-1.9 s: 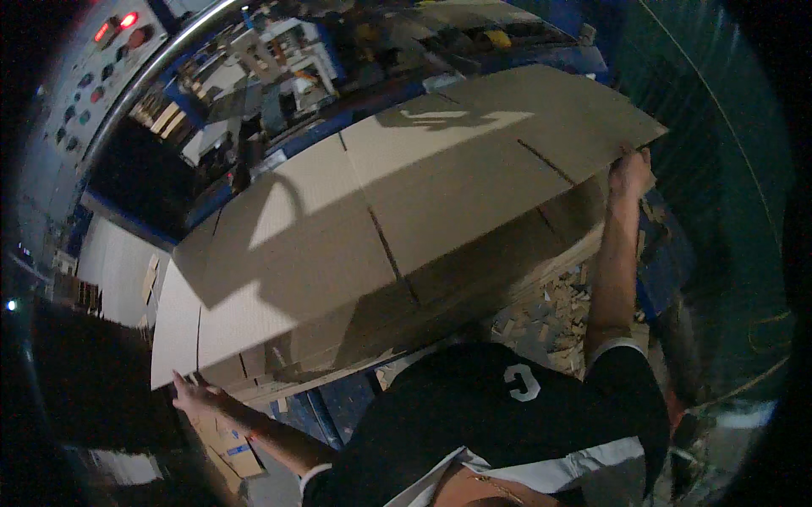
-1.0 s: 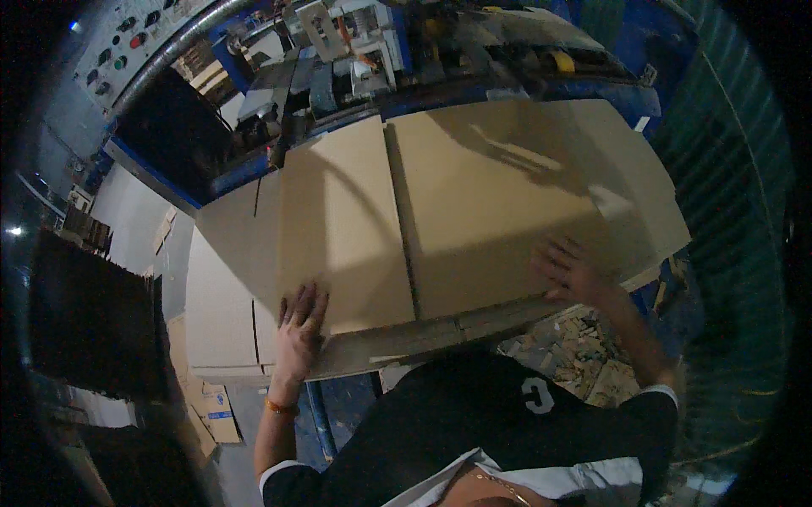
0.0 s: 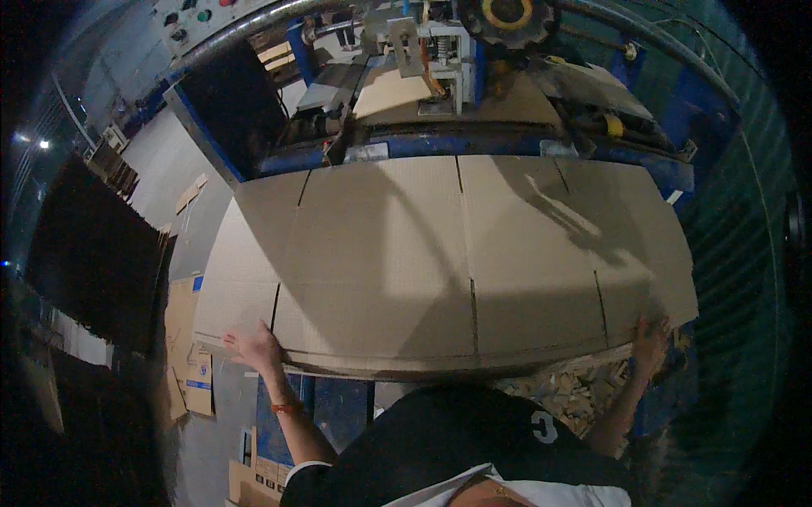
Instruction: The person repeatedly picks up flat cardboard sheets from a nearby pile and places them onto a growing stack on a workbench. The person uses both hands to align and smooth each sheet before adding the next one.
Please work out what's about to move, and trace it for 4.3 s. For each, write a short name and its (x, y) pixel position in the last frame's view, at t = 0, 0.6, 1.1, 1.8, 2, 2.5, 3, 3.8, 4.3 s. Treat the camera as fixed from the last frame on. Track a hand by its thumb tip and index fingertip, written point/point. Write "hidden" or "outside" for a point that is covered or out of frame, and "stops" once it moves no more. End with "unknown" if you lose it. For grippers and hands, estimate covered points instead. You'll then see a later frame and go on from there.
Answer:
brown slotted cardboard sheet: (450, 253) (455, 267) (473, 277) (468, 253) (467, 253) (470, 249) (476, 216) (477, 106) hidden
brown slotted cardboard sheet: hidden hidden hidden hidden hidden hidden (456, 320) (456, 320) (479, 250)
left hand: (259, 317)/(222, 327) (209, 308)/(212, 298) (348, 355)/(369, 332) (305, 224)/(303, 228) (314, 223)/(308, 227) (329, 224)/(312, 215) (376, 321)/(363, 265) (239, 308)/(213, 311) (205, 320)/(192, 308)
right hand: (641, 316)/(662, 313) (695, 299)/(711, 290) (563, 374)/(550, 363) (619, 223)/(613, 230) (610, 216)/(608, 226) (608, 220)/(617, 215) (581, 307)/(589, 261) (627, 319)/(648, 311) (684, 293)/(692, 287)

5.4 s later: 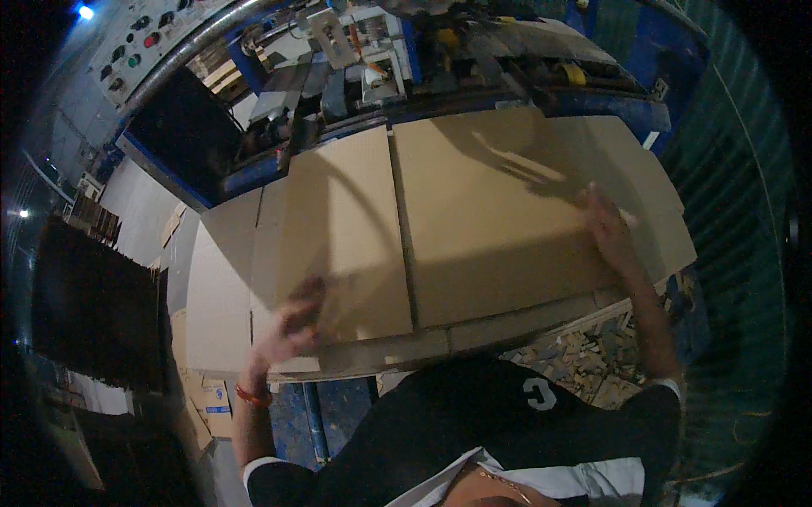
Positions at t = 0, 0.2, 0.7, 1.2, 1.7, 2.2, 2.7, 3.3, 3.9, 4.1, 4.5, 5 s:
brown slotted cardboard sheet: (434, 226) (434, 228) (438, 234) (438, 226) (432, 200) (421, 139) (415, 77) hidden hidden hidden hidden hidden
brown slotted cardboard sheet: hidden hidden hidden hidden (433, 237) (433, 237) (433, 237) (433, 229) (435, 259) (433, 244) (421, 161) (423, 76)
left hand: (312, 315)/(313, 280) (289, 255)/(272, 236) (293, 255)/(276, 238) (307, 263)/(279, 235) (356, 323)/(347, 281) (331, 195)/(321, 164) (231, 329)/(207, 334) (166, 329)/(163, 321) (342, 356)/(352, 333) (344, 343)/(355, 317) (329, 236)/(327, 203) (240, 297)/(210, 293)
right hand: (582, 225)/(583, 200) (590, 172)/(584, 174) (591, 174)/(593, 180) (579, 184)/(588, 165) (567, 272)/(569, 213) (536, 182)/(538, 151) (626, 261)/(648, 253) (680, 226)/(688, 216) (547, 344)/(529, 332) (553, 325)/(538, 303) (525, 231)/(520, 188) (623, 247)/(655, 239)

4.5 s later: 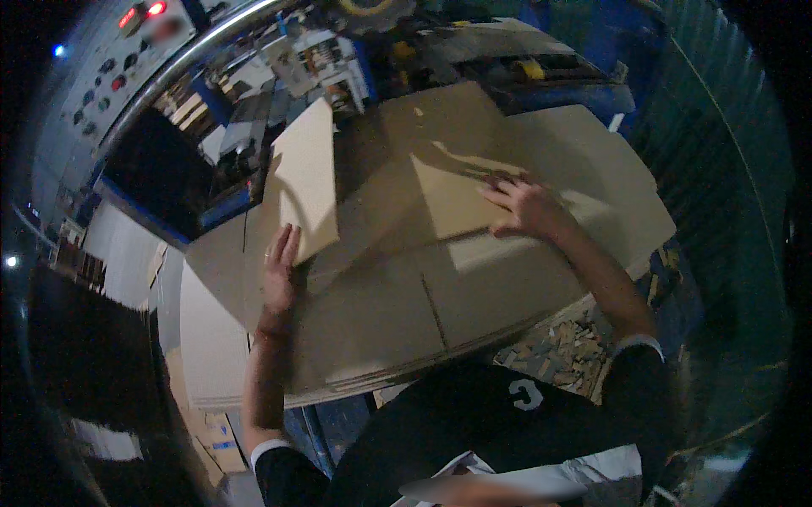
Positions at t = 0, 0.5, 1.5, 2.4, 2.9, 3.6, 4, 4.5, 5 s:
brown slotted cardboard sheet: (387, 177) (381, 93) hidden hidden hidden hidden hidden hidden hidden
brown slotted cardboard sheet: (412, 266) (412, 266) (409, 282) (390, 159) (386, 99) hidden hidden hidden hidden
brown slotted cardboard sheet: hidden hidden hidden (418, 246) (418, 246) (422, 276) (420, 262) (398, 211) (380, 130)
left hand: (306, 261)/(300, 229) (228, 330)/(199, 329) (266, 386)/(259, 367) (303, 219)/(292, 193) (223, 359)/(202, 362) (213, 385)/(209, 374) (336, 373)/(352, 349) (310, 314)/(316, 285) (306, 231)/(287, 191)
right hand: (498, 232)/(488, 191) (599, 233)/(631, 220) (587, 319)/(581, 299) (477, 194)/(473, 157) (597, 254)/(623, 240) (653, 274)/(660, 253) (553, 322)/(533, 317) (519, 276)/(506, 238) (473, 183)/(476, 153)

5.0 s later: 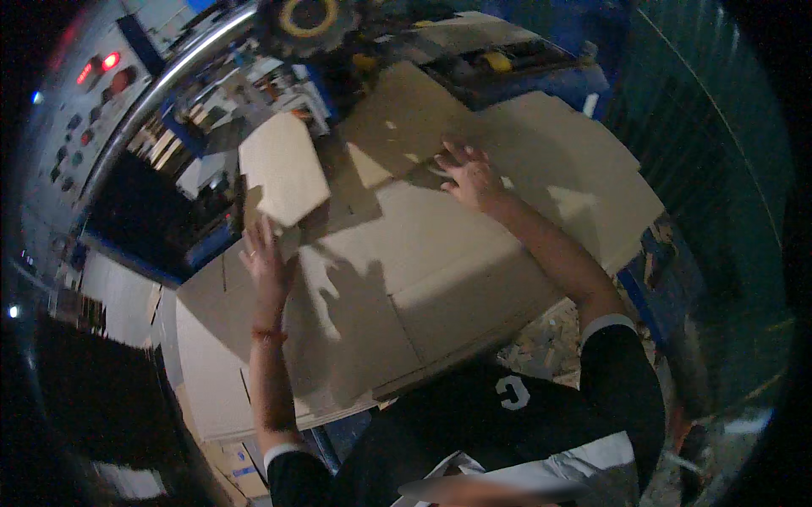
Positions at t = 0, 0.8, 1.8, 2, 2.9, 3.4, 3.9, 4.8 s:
brown slotted cardboard sheet: (387, 260) (382, 258) (403, 277) (395, 272) (374, 248) (388, 244) (382, 245) (348, 143)
left hand: (288, 258)/(263, 222) (204, 431)/(206, 423) (327, 398)/(330, 375) (329, 391)/(334, 364) (256, 278)/(249, 280) (254, 274)/(254, 275) (315, 334)/(276, 299) (258, 253)/(229, 244)
right hand: (449, 188)/(448, 157) (633, 208)/(637, 199) (525, 341)/(503, 337) (522, 329)/(502, 318) (332, 233)/(346, 244) (336, 254)/(365, 253) (535, 295)/(535, 242) (490, 180)/(499, 155)

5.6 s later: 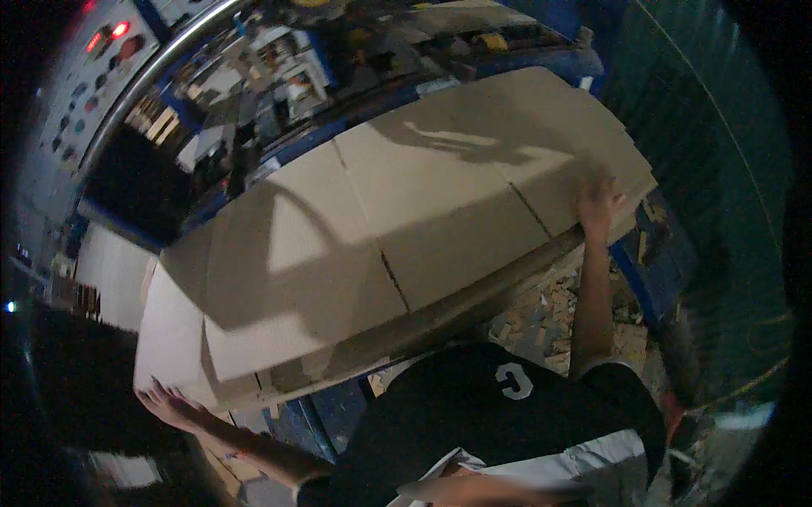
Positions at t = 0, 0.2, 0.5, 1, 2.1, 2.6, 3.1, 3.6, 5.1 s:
brown slotted cardboard sheet: (374, 222) (361, 210) (389, 250) (387, 256) (353, 117) hidden hidden hidden hidden
brown slotted cardboard sheet: hidden hidden hidden hidden (415, 209) (415, 209) (407, 209) (383, 259) (349, 93)
left hand: (153, 383)/(144, 386) (143, 379)/(141, 370) (205, 391)/(197, 381) (320, 376)/(326, 350) (270, 211)/(249, 183) (218, 342)/(200, 344) (159, 373)/(153, 363) (239, 388)/(223, 376) (232, 254)/(198, 244)
right hand: (582, 184)/(603, 171) (623, 160)/(636, 154) (651, 201)/(659, 180) (517, 310)/(498, 297) (440, 153)/(437, 126) (587, 198)/(614, 184) (624, 173)/(630, 166) (549, 301)/(534, 297) (514, 158)/(523, 127)

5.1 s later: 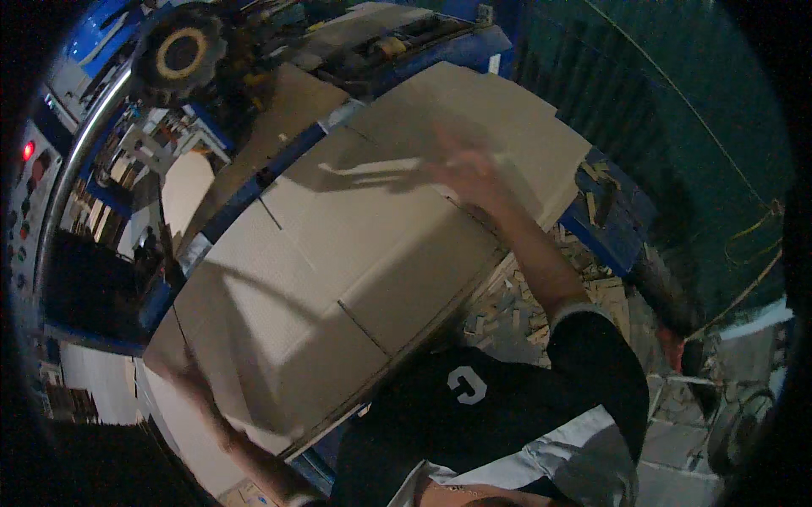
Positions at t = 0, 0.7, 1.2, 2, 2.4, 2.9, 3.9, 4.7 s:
brown slotted cardboard sheet: (330, 260) (299, 277) (318, 316) (275, 241) (273, 240) (242, 211) hidden hidden
brown slotted cardboard sheet: hidden hidden hidden (342, 314) (342, 314) (342, 314) (272, 315) (330, 307)
left hand: (190, 341)/(157, 340) (194, 460)/(187, 478) (241, 446)/(227, 438) (233, 349)/(223, 323) (252, 354)/(232, 327) (226, 335)/(190, 337) (173, 470)/(171, 469) (320, 435)/(315, 409)
right hand: (432, 169)/(434, 133) (557, 99)/(560, 89) (514, 298)/(503, 294) (415, 259)/(384, 227) (425, 244)/(400, 215) (444, 167)/(436, 135) (550, 135)/(556, 127) (495, 321)/(467, 321)

